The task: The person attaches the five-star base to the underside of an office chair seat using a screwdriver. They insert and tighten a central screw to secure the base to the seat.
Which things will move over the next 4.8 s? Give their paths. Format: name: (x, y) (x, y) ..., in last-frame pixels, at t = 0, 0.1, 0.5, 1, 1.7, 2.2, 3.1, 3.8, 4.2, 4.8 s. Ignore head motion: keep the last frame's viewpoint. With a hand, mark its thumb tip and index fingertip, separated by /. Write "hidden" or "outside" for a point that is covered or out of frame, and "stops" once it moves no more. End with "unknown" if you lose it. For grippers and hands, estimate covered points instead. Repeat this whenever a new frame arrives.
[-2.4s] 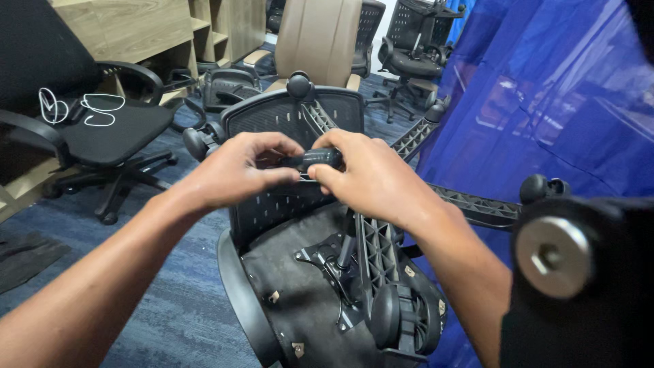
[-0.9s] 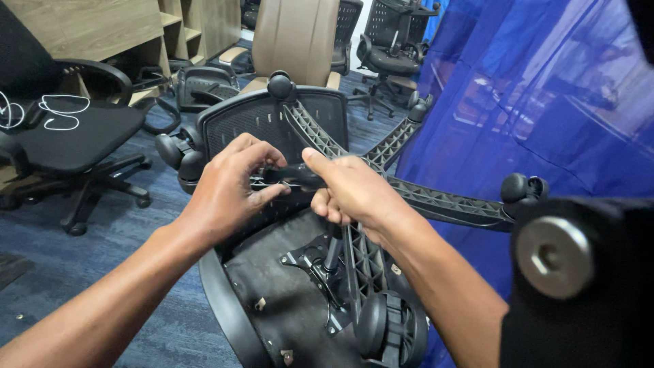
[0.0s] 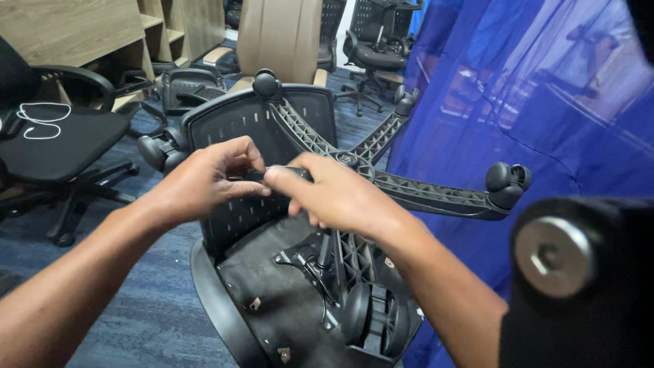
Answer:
black-handled screwdriver: (276, 175) (277, 176) (283, 183) (283, 175) (280, 181) (288, 178) (290, 162) (285, 156) (278, 167) (277, 161)
left hand: (267, 188)/(263, 174) (265, 186)/(265, 174) (266, 191)/(258, 166) (271, 190)/(265, 163) (265, 191)/(266, 167) (275, 190)/(275, 167) (265, 174)/(273, 159) (261, 177)/(268, 155) (253, 174)/(256, 163) (242, 172)/(245, 159)
right hand: (281, 179)/(291, 195) (265, 188)/(287, 152) (299, 159)/(281, 197) (294, 153)/(280, 189) (293, 159)/(282, 202) (304, 157)/(293, 199) (286, 170)/(298, 176) (286, 160)/(295, 140) (280, 171)/(300, 189) (271, 172)/(292, 146)

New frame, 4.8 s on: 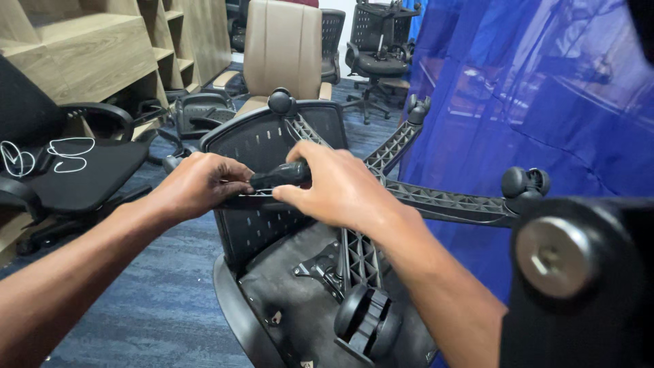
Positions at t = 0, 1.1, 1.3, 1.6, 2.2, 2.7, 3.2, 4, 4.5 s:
black-handled screwdriver: (278, 177) (274, 182) (271, 185) (273, 167) (272, 164) (286, 163) (290, 166) (281, 175) (280, 158)
black five-star chair base with casters: (355, 181) (353, 173) (352, 168) (350, 182) (352, 180) (356, 188) (344, 182) stops
left hand: (246, 190)/(248, 177) (245, 188)/(249, 182) (245, 187)/(248, 176) (250, 181)/(252, 169) (252, 186)/(251, 164) (258, 178)/(261, 170) (278, 181)/(277, 163) (279, 192)/(269, 172) (276, 182)/(267, 155)
right hand: (270, 189)/(289, 161) (278, 173)/(298, 189) (282, 159)/(282, 201) (246, 168)/(276, 149) (280, 161)/(309, 183) (280, 168)/(291, 148) (290, 175)/(300, 157) (285, 159)/(308, 192) (279, 150)/(303, 174)

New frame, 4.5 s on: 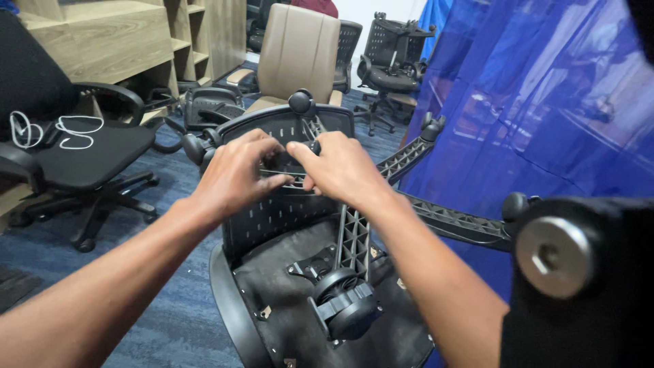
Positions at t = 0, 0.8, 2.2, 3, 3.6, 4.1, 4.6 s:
black-handled screwdriver: (290, 156) (292, 167) (287, 156) (291, 167) (283, 170) (298, 166) (294, 163)
left hand: (284, 180)/(277, 153) (278, 185)/(279, 166) (267, 172)/(270, 161) (278, 188)/(275, 162) (280, 187)/(273, 160) (282, 179)/(272, 159) (279, 174)/(270, 153)
right hand: (292, 149)/(311, 175) (294, 169)/(316, 184) (284, 165)/(294, 134) (291, 172)/(301, 185) (290, 161)/(296, 189) (302, 172)/(309, 149) (290, 174)/(308, 142)

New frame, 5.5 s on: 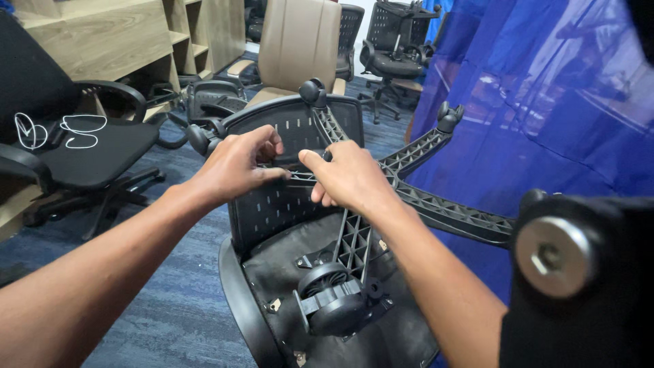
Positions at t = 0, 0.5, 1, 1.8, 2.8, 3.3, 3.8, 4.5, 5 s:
left hand: (285, 177)/(271, 154) (289, 174)/(288, 152) (289, 167)/(285, 154) (284, 176)/(285, 153) (285, 169)/(279, 148) (280, 170)/(273, 151) (279, 169)/(279, 151) (279, 167)/(271, 139) (280, 164)/(279, 149)
right hand: (306, 157)/(319, 184) (307, 162)/(323, 145) (314, 164)/(321, 139) (309, 150)/(315, 187) (310, 160)/(319, 150) (295, 160)/(306, 138) (304, 169)/(309, 148) (301, 159)/(311, 163) (290, 165)/(308, 136)

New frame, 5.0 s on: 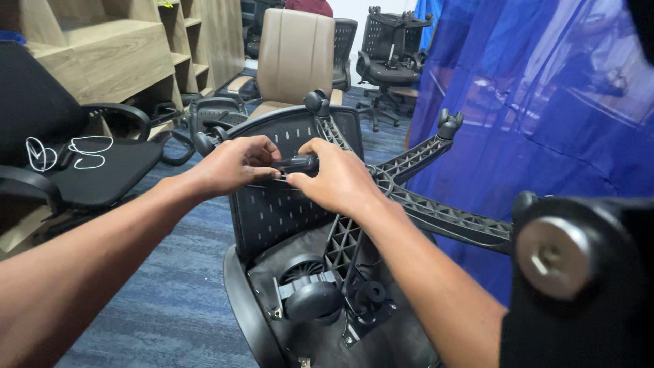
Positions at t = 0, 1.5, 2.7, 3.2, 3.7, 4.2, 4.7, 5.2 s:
black-handled screwdriver: (294, 165) (285, 166) (358, 155) (421, 139) (416, 152) (409, 165) (398, 165) (394, 154)
black five-star chair base with casters: (365, 181) (365, 181) (365, 181) (382, 185) (380, 190) (379, 194) (370, 195) (369, 190)
left hand: (279, 176)/(278, 161) (279, 184)/(275, 162) (346, 172)/(340, 146) (391, 166)/(389, 150) (393, 182)/(392, 156) (397, 178)/(398, 159) (376, 179)/(370, 159) (385, 171)/(388, 146)
right hand: (288, 177)/(305, 147) (280, 165)/(291, 190) (357, 156)/(361, 151) (425, 142)/(435, 130) (420, 162)/(429, 142) (414, 181)/(417, 154) (395, 172)/(419, 164) (393, 163)/(400, 141)

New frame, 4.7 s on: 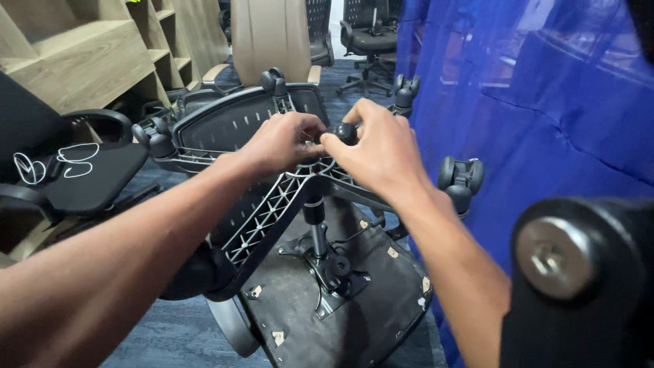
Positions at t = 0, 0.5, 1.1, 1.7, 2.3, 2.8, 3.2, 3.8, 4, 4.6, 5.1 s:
black-handled screwdriver: (339, 135) (330, 124) (332, 119) (338, 116) (332, 116) (345, 116) (335, 120) (333, 99) (331, 106) stops
left hand: (324, 152)/(319, 135) (327, 142)/(327, 118) (329, 141)/(328, 109) (327, 142)/(324, 112) (323, 148)/(323, 113) (331, 142)/(330, 105) (333, 141)/(330, 113) (325, 136)/(319, 109) (325, 133)/(313, 106) (323, 139)/(320, 121) (330, 129)/(332, 112)
right hand: (326, 140)/(353, 130) (322, 132)/(332, 111) (328, 124)/(341, 120) (324, 118)/(348, 133) (322, 107)/(340, 120) (331, 116)/(356, 117) (326, 131)/(339, 108) (320, 106)/(337, 96) (305, 105)/(339, 102) (314, 105)/(342, 107) (319, 108)/(356, 118)

